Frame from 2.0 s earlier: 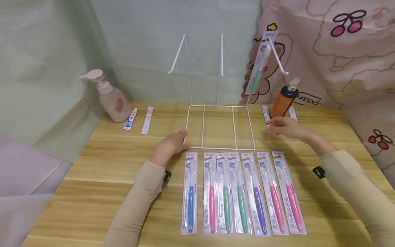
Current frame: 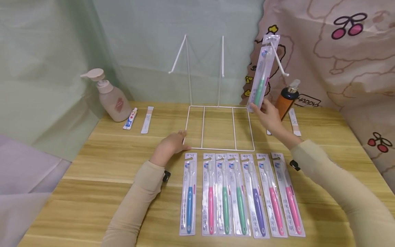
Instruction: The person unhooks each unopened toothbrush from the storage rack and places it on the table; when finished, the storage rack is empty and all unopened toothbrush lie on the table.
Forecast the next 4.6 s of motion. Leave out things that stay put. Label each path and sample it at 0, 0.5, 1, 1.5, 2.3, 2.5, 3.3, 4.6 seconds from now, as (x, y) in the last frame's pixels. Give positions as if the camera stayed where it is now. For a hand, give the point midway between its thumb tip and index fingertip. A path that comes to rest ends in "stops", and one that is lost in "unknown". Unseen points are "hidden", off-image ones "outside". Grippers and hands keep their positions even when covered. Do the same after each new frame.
packaged green toothbrush: (264, 73) (266, 81) (270, 94) (277, 105) (286, 116) (289, 118) (301, 168) (303, 191)
right hand: (248, 101) (250, 110) (256, 123) (268, 136) (275, 152) (278, 155) (299, 188) (305, 215)

